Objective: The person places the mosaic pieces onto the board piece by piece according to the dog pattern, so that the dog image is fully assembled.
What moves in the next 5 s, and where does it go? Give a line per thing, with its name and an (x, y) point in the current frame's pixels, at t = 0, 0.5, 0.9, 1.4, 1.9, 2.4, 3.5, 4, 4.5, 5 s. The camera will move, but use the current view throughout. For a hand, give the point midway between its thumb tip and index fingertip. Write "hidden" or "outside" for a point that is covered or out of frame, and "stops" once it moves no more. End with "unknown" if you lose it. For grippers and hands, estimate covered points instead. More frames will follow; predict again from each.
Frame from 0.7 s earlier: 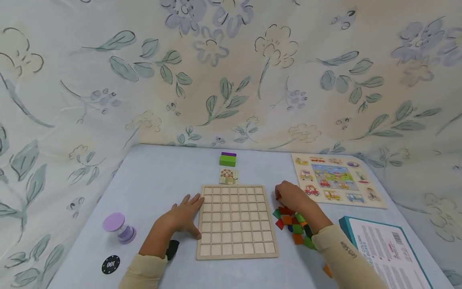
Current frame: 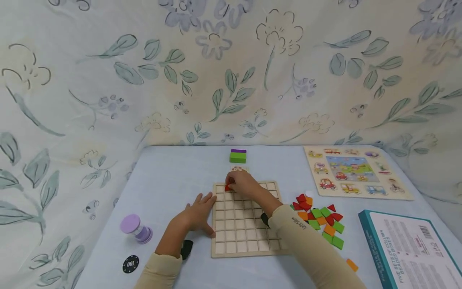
orange square tile: (309, 201) (309, 201) (309, 201) (309, 199) (310, 198) (285, 184) (236, 187) stops
red quarter-circle tile: hidden hidden hidden hidden hidden hidden hidden hidden (301, 195) (259, 186)
right hand: (229, 186) (230, 188) (237, 186) (308, 196) (310, 203) (286, 189) (240, 191) (290, 185) (302, 195) (263, 187)

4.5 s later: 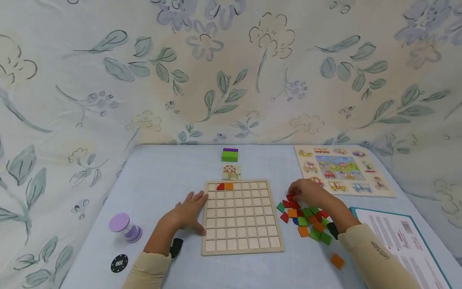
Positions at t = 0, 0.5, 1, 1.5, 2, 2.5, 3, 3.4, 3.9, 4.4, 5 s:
red quarter-circle tile: (291, 197) (248, 187) (238, 188) stops
red quarter-circle tile: (290, 199) (290, 199) (290, 199) (290, 199) (291, 197) (292, 196) (252, 186) (213, 198) stops
right hand: (292, 197) (253, 188) (240, 189) (241, 191) (275, 191) (291, 199) (252, 189) (214, 197) (212, 200) (216, 199) (288, 205)

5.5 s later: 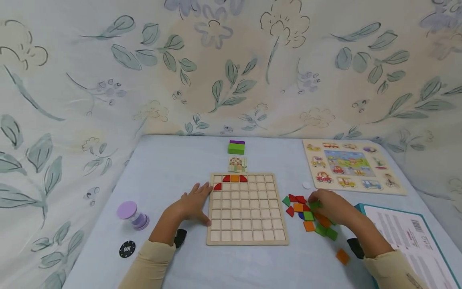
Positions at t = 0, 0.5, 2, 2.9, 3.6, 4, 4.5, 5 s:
light green square tile: (315, 206) (281, 192) (215, 194) stops
red quarter-circle tile: (292, 198) (292, 198) hidden (241, 189) (215, 206) stops
round white eye tile: (306, 185) (306, 185) (306, 185) (306, 185) (306, 185) (306, 185) (306, 185) (293, 182)
right hand: (311, 210) (281, 194) (283, 196) (241, 192) (215, 209) (214, 209) (215, 207) (296, 185)

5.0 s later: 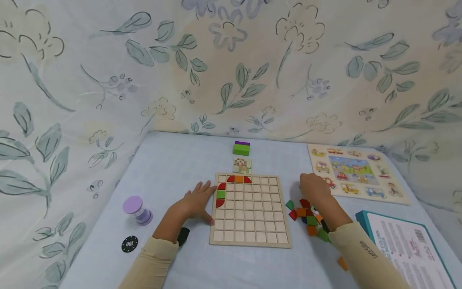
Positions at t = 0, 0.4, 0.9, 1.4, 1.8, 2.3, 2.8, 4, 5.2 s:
round white eye tile: (297, 186) (286, 183) (274, 180) (233, 185) stops
round white eye tile: (316, 208) (316, 208) (316, 208) (316, 208) (316, 208) (316, 208) hidden (314, 203) (247, 183)
right hand: (301, 188) (306, 191) (274, 181) (233, 183) (229, 184) (230, 186) (249, 179) (310, 206) (250, 183)

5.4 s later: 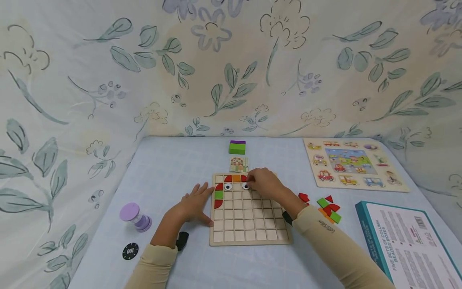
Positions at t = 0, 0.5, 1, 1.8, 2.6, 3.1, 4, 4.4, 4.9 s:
red triangle tile: (329, 199) hidden hidden hidden (331, 199) (310, 185) (236, 193) stops
right hand: (249, 185) (271, 180) (306, 200) (312, 208) (335, 202) (301, 187) (236, 195) (244, 191) (305, 200)

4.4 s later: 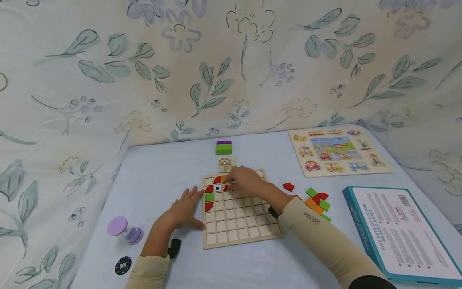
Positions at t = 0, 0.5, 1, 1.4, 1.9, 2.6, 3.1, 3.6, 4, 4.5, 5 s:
red quarter-circle tile: (296, 197) (296, 197) (279, 185) (266, 175) (234, 194) stops
red quarter-circle tile: (289, 186) (289, 186) (289, 186) (289, 186) (289, 186) (287, 188) (286, 189) (236, 203) stops
right hand: (232, 185) (291, 186) (285, 187) (267, 177) (232, 192) (254, 187) (283, 193) (236, 205) (234, 208) (251, 196) (291, 204)

